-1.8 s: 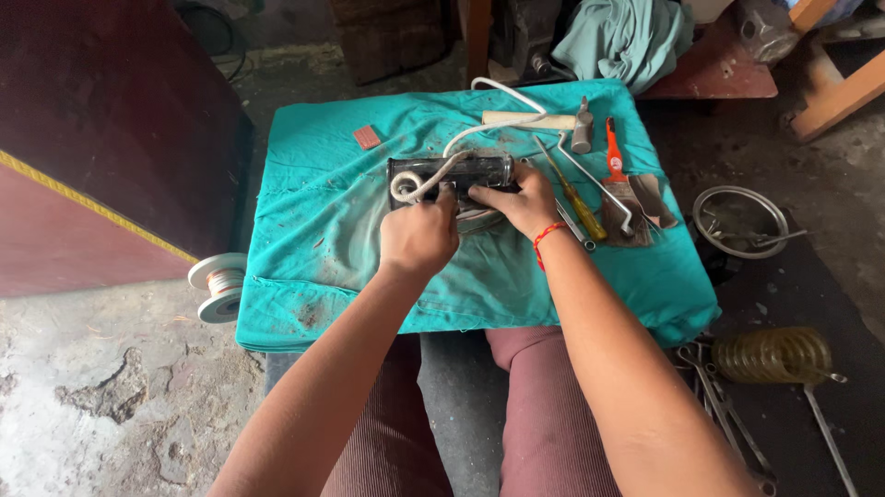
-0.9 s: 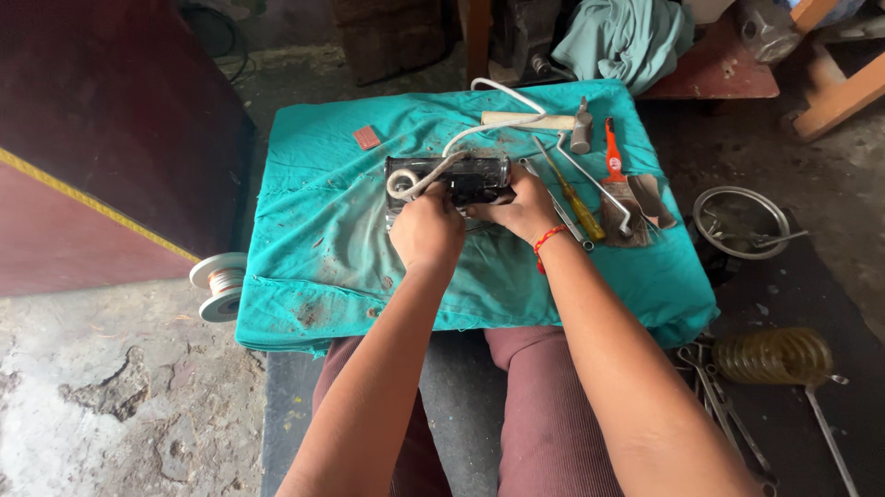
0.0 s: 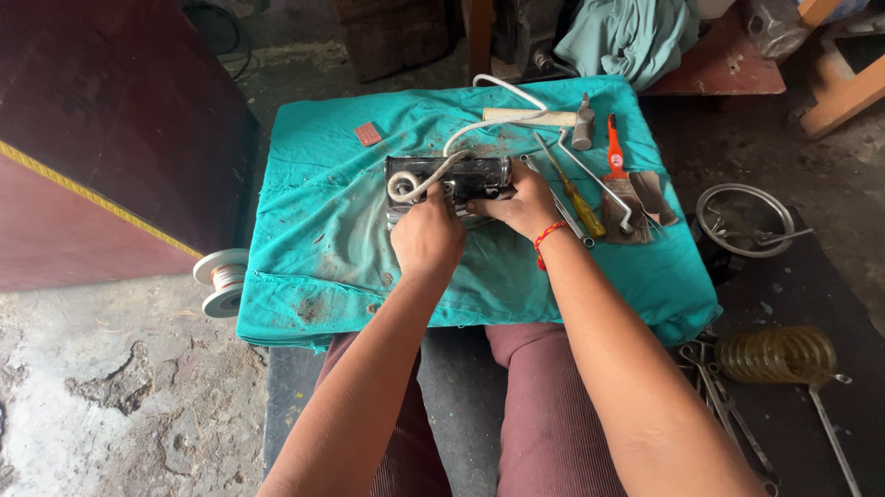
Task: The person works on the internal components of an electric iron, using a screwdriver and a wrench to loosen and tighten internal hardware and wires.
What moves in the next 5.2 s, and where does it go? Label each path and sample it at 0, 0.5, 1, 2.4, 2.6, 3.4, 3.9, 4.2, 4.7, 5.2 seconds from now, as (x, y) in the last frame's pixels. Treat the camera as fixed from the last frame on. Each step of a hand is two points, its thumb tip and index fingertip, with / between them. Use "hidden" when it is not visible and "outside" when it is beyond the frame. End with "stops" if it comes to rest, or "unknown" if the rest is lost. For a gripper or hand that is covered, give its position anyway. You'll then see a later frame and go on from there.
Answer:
left hand: (447, 203)/(438, 200) (448, 203)/(443, 199) (447, 203)/(437, 193) (424, 228)/(378, 160) (433, 221)/(388, 161) stops
right hand: (470, 208)/(482, 171) (470, 207)/(481, 171) (470, 207)/(480, 173) (471, 209)/(481, 174) (474, 209)/(479, 177) (448, 189)/(453, 178) stops

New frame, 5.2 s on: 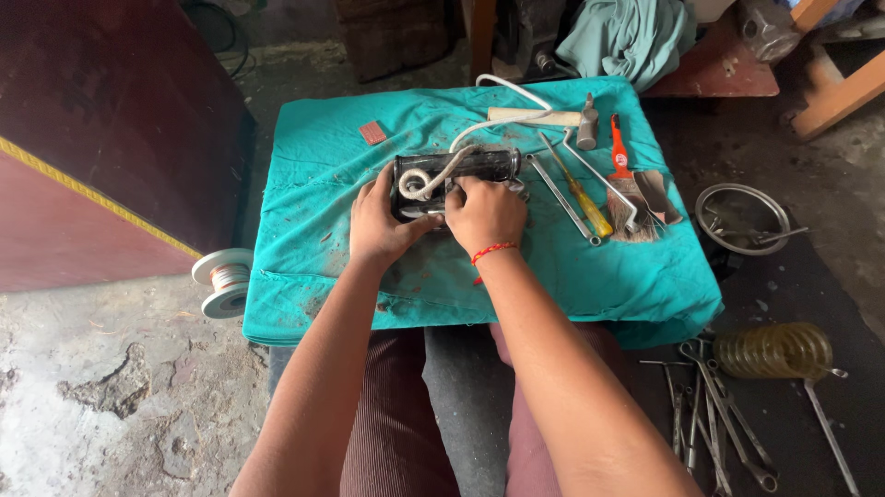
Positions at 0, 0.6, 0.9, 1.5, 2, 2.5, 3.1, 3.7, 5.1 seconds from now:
right hand: (455, 192)/(458, 181) (450, 190)/(457, 185) (450, 188)/(459, 188) (452, 187)/(458, 186) (454, 190)/(455, 182) (455, 191)/(457, 187) (454, 189)/(460, 191) (458, 190)/(460, 191) (531, 180)/(526, 174)

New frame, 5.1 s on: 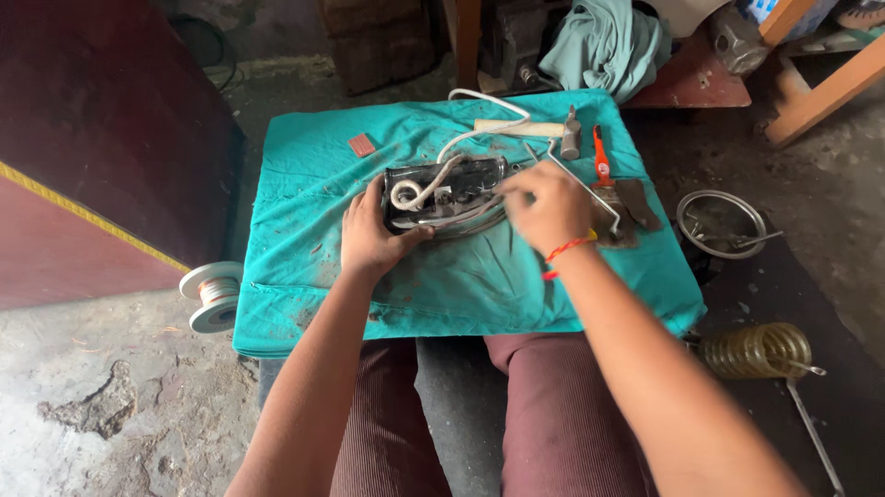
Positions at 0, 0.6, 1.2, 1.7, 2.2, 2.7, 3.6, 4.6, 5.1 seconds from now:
black and chrome electric iron with white cord: (444, 195) (442, 197) (439, 194) (438, 193) (435, 193) (426, 188) stops
silver offset ring wrench: (590, 191) (575, 163) (525, 194) (525, 196) (523, 196) (516, 186) (522, 209) (483, 217) (394, 243)
left hand: (431, 235)/(379, 173) (430, 247)/(377, 177) (432, 240)/(379, 179) (427, 242)/(378, 175) (420, 246)/(375, 175) (384, 243)/(373, 177) (413, 240)/(372, 178) (409, 246)/(369, 181) (400, 236)/(369, 180)
right hand: (516, 186)/(511, 181) (572, 167)/(574, 163) (500, 203)/(500, 177) (499, 210)/(498, 186) (496, 200)/(498, 182) (494, 184)/(504, 176) (522, 206)/(517, 218) (458, 195)/(459, 216) (407, 213)/(397, 225)

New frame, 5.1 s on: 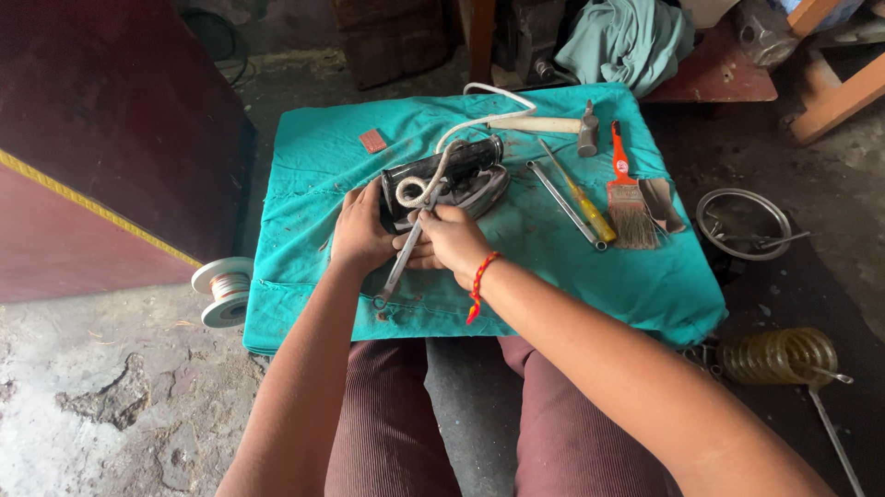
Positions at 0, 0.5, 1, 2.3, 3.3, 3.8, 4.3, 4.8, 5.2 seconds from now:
silver offset ring wrench: (411, 243) (492, 189) (491, 187) (490, 187) (487, 199) (488, 187) (431, 245) (449, 260) (561, 173)
left hand: (415, 234)/(384, 178) (423, 249)/(386, 174) (423, 248)/(385, 173) (423, 250)/(384, 174) (422, 248)/(383, 175) (424, 248)/(383, 175) (409, 236)/(385, 176) (421, 241)/(384, 174) (424, 246)/(385, 172)
right hand: (423, 211)/(413, 223) (489, 183)/(488, 198) (477, 179)/(482, 198) (476, 179)/(480, 196) (471, 191)/(475, 211) (470, 181)/(484, 203) (434, 211)/(420, 220) (439, 215)/(429, 228) (521, 196)/(525, 160)

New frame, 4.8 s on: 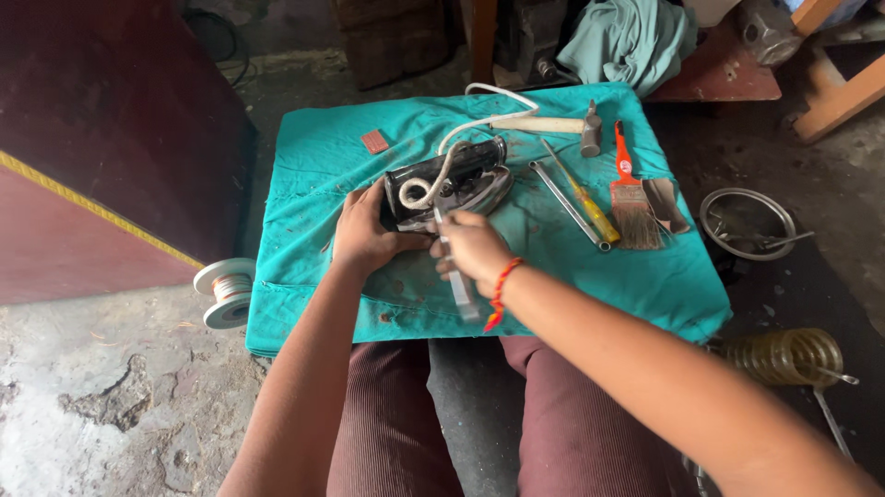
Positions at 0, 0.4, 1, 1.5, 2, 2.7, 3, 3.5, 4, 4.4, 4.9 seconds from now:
silver offset ring wrench: (451, 262) (562, 175) (533, 186) (531, 188) (547, 181) (491, 196) (491, 188) (502, 216) (401, 247) (494, 198) (503, 207)
left hand: (422, 243)/(385, 177) (426, 248)/(387, 175) (424, 247)/(383, 173) (424, 248)/(383, 175) (382, 227)/(382, 175) (421, 243)/(384, 176) (423, 248)/(384, 177) (425, 249)/(384, 178) (412, 234)/(381, 175) (424, 249)/(385, 177) (425, 250)/(386, 179)
right hand: (441, 218)/(431, 230) (523, 198)/(527, 162) (500, 207)/(505, 181) (497, 207)/(500, 180) (528, 174)/(526, 183) (480, 186)/(482, 199) (478, 181)/(483, 200) (471, 200)/(479, 220) (416, 209)/(407, 225) (479, 190)/(478, 208) (470, 191)/(484, 216)

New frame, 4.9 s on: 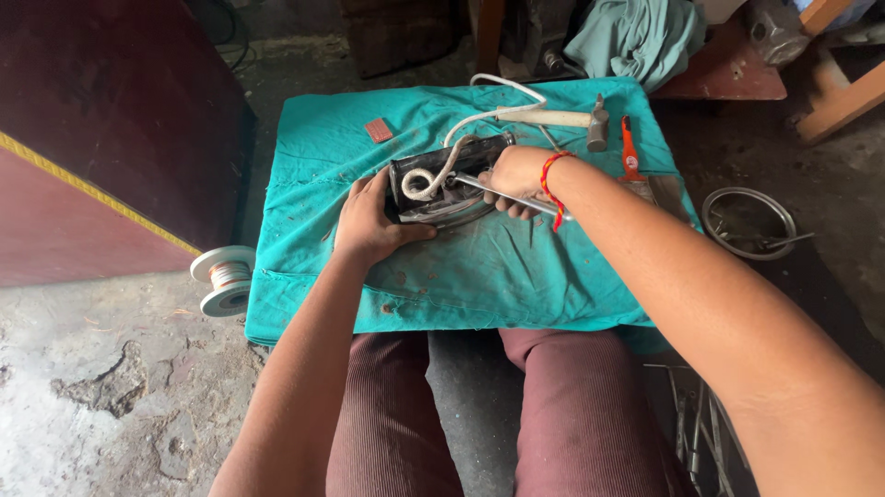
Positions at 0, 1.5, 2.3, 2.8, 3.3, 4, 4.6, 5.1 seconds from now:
silver offset ring wrench: (510, 196) (489, 223) (496, 196) (500, 175) (459, 237) (480, 230) (520, 181) (520, 170)
right hand: (478, 180)/(491, 205) (465, 190)/(470, 217) (484, 186)/(479, 202) (483, 166)/(495, 189) (453, 198)/(448, 222) (476, 220)/(458, 231) (510, 176)/(520, 198) (510, 169)/(526, 193)

